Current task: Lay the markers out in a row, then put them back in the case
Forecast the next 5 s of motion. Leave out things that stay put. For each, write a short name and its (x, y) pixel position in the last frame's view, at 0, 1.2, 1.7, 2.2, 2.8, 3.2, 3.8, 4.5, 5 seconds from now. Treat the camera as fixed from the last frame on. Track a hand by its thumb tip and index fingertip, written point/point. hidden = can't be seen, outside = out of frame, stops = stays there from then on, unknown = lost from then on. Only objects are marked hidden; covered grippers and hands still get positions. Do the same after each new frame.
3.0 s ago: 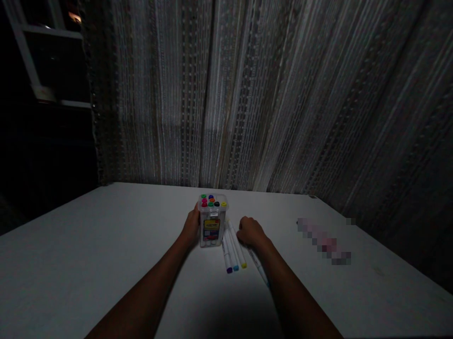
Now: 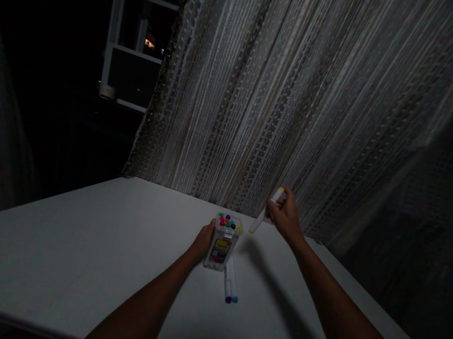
white marker with yellow cap: (266, 210) (242, 227) hidden hidden hidden hidden (242, 225) stops
white marker with purple cap: (227, 281) (227, 281) (227, 281) (227, 281) (227, 281) (227, 281) (233, 282) (240, 283) (239, 278)
white marker with blue cap: (233, 280) (233, 280) (233, 280) (233, 280) (233, 280) (233, 280) (233, 280) (248, 287) (247, 286)
right hand: (266, 201)/(275, 188) (239, 219)/(231, 219) (240, 219)/(229, 219) (239, 217)/(228, 214) (237, 217)/(225, 215) (236, 218)/(224, 216) (249, 227)/(244, 222) (228, 258)/(232, 254) (232, 254)/(233, 248)

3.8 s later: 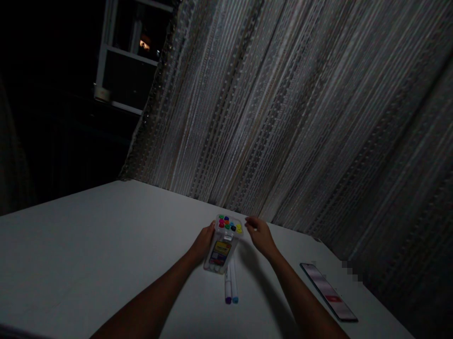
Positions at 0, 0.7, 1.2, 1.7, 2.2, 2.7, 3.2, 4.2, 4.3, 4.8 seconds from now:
white marker with purple cap: (232, 284) (237, 285) (236, 280) (240, 279) (241, 278) (257, 208) (250, 199) (246, 218) (243, 216) (230, 216)
white marker with blue cap: (234, 281) (244, 289) (243, 288) (250, 292) (247, 296) stops
right hand: (246, 228)/(240, 222) (225, 260)/(229, 255) (229, 255)/(231, 250) (231, 257)/(232, 249) (236, 255)/(238, 256) (256, 201)/(261, 189) (249, 194)/(249, 191) (256, 215)/(254, 216) (250, 213)/(249, 213) (229, 217)/(226, 216)

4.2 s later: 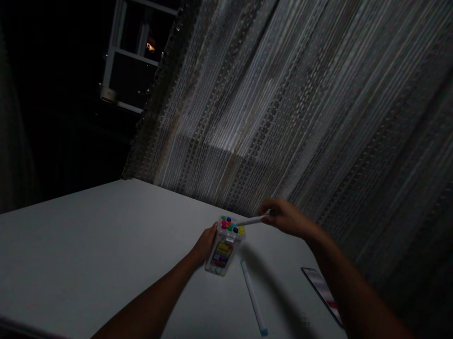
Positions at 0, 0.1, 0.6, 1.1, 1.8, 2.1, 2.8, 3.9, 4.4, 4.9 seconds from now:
white marker with purple cap: (253, 219) (250, 217) (236, 217) (234, 220) (252, 206) (248, 204) (256, 196) (240, 218) (237, 224) (237, 220)
right hand: (262, 217)/(260, 218) (255, 215)/(254, 215) (234, 219)/(231, 218) (232, 217)/(232, 218) (268, 182)/(272, 187) (250, 192)/(257, 188) (265, 196)/(267, 200) (240, 210)/(241, 214) (235, 222)/(230, 224) (236, 218)/(234, 228)

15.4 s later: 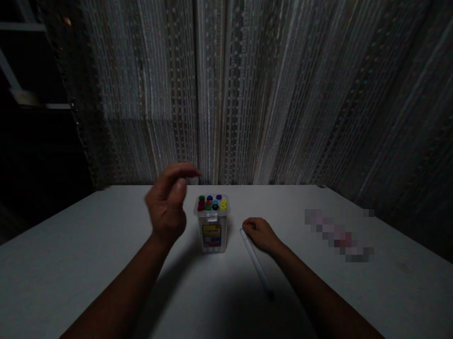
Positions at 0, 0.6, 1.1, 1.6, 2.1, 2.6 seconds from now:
left hand: (182, 180)/(192, 174) (194, 193)/(202, 189) (186, 197)/(199, 199) (194, 182)/(208, 184) (190, 190)/(205, 189) (191, 189)/(205, 188)

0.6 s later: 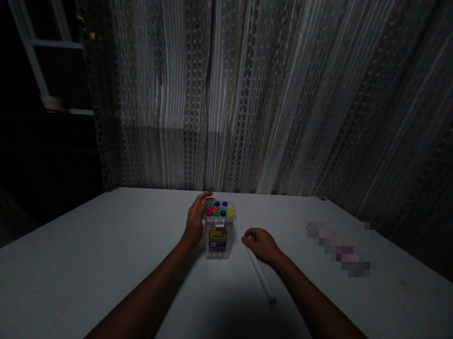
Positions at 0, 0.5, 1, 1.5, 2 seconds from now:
left hand: (206, 199)/(212, 195) (197, 202)/(208, 205) (206, 189)/(218, 191) (202, 196)/(214, 195) (202, 195)/(214, 195)

